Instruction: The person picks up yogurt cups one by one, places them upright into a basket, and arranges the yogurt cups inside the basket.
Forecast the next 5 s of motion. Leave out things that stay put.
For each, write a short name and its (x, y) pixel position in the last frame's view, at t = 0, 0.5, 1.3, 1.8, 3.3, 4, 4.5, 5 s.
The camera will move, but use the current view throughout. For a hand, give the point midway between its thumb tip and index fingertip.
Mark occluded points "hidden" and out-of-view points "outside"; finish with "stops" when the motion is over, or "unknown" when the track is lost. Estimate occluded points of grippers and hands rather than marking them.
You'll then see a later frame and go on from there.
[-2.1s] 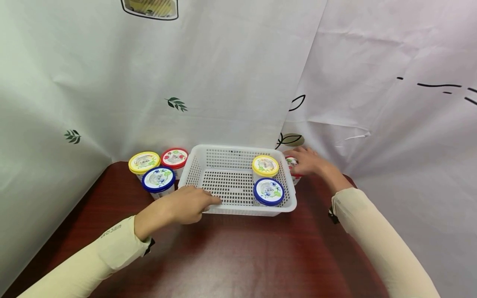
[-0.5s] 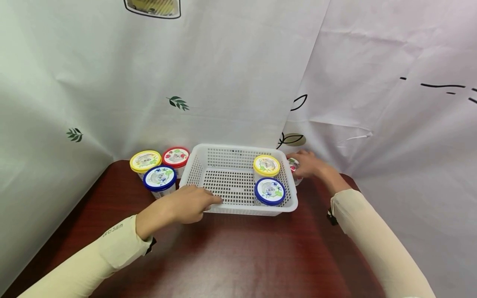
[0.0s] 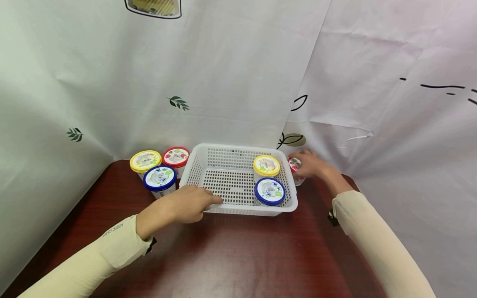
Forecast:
yogurt cup with red lid: (297, 169) (302, 168) (307, 161) (309, 158) (290, 153) (278, 155) (269, 158) (261, 162)
right hand: (290, 167) (296, 165) (300, 158) (302, 153) (282, 149) (268, 153) (258, 156) (249, 160)

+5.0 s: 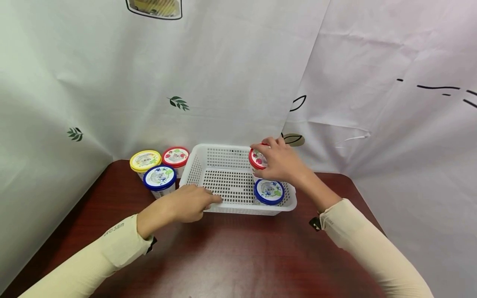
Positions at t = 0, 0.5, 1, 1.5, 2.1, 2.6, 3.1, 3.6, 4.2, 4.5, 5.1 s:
yogurt cup with red lid: (260, 161) (254, 164) (248, 166) (241, 170) (236, 175) (234, 181) (233, 187) (235, 188) stops
left hand: (210, 208) (210, 209) (211, 210) (210, 209) (210, 208) (209, 209) (209, 209) (208, 209) (209, 209) (210, 207) (218, 193)
right hand: (249, 160) (242, 162) (236, 164) (229, 169) (225, 175) (223, 182) (223, 189) (225, 191) (225, 192) (226, 192) (238, 183)

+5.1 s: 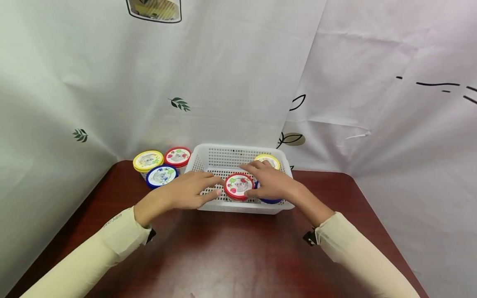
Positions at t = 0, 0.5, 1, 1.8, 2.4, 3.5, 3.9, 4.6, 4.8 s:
left hand: (218, 191) (193, 163) (172, 162) (170, 175) (171, 177) (170, 181) (170, 181) (165, 175) (164, 172)
right hand: (238, 182) (254, 182) (265, 195) (275, 212) (278, 212) stops

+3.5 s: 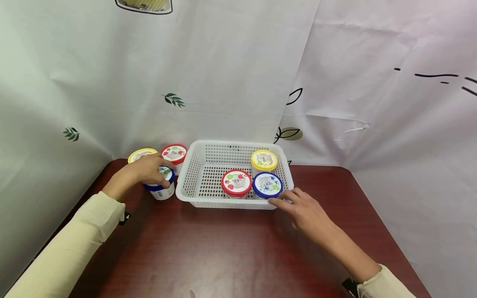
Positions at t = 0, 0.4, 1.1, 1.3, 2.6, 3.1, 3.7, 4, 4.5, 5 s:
yogurt cup with blue lid: (161, 180) (159, 181) (156, 176) (155, 173) (174, 159) (191, 161) (203, 172) (205, 177) (206, 181) (208, 182)
left hand: (166, 180) (167, 180) (161, 174) (159, 170) (180, 158) (197, 161) (209, 172) (212, 177) (214, 184) (214, 186)

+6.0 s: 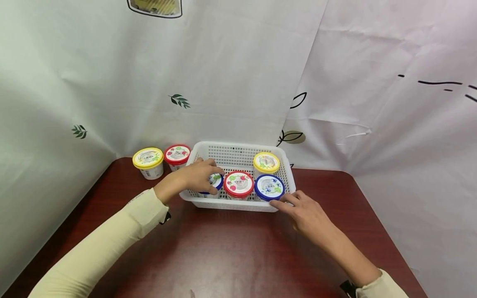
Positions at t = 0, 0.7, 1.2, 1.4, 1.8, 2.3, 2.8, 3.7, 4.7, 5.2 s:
left hand: (218, 185) (219, 182) (212, 167) (206, 162) (193, 156) (182, 152) (181, 155) (183, 158) stops

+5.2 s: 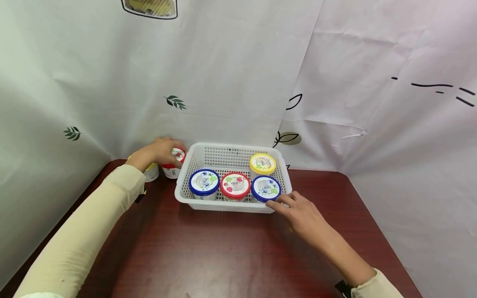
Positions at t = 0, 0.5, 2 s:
yogurt cup with red lid: (174, 161) (174, 157) (186, 139)
left hand: (178, 160) (177, 155) (186, 136)

